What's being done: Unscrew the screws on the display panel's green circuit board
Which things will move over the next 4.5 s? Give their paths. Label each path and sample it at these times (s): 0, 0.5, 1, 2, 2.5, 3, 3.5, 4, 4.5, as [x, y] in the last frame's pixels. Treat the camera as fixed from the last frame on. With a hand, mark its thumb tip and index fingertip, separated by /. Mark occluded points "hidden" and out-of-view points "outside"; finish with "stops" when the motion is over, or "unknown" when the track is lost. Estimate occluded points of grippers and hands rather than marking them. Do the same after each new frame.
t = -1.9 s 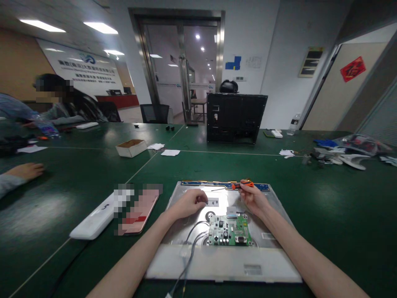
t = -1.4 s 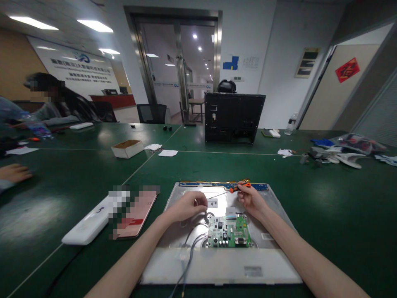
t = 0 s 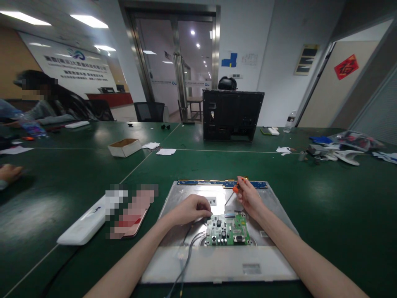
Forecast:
orange-handled screwdriver: [236, 190] [233, 188] [228, 186] [219, 196] [216, 196] stops
right hand: [237, 178]/[238, 180] [233, 179]/[240, 170] [222, 186]/[231, 170] [217, 200]/[221, 179] [217, 202]/[221, 178] [216, 204]/[219, 180] [213, 204]/[218, 179] stops

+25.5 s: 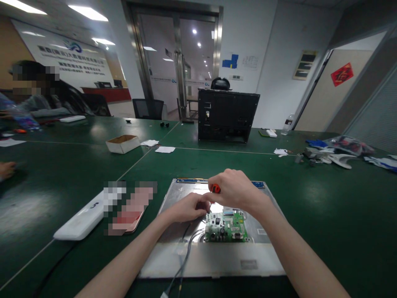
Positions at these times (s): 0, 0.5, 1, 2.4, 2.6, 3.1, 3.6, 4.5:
right hand: [206, 194]/[213, 194] [208, 195]/[209, 187] [209, 191]/[211, 187] [210, 192]/[208, 185] [206, 191]/[211, 185] [210, 194]/[205, 185] [213, 193]/[207, 185] [204, 193]/[211, 189]

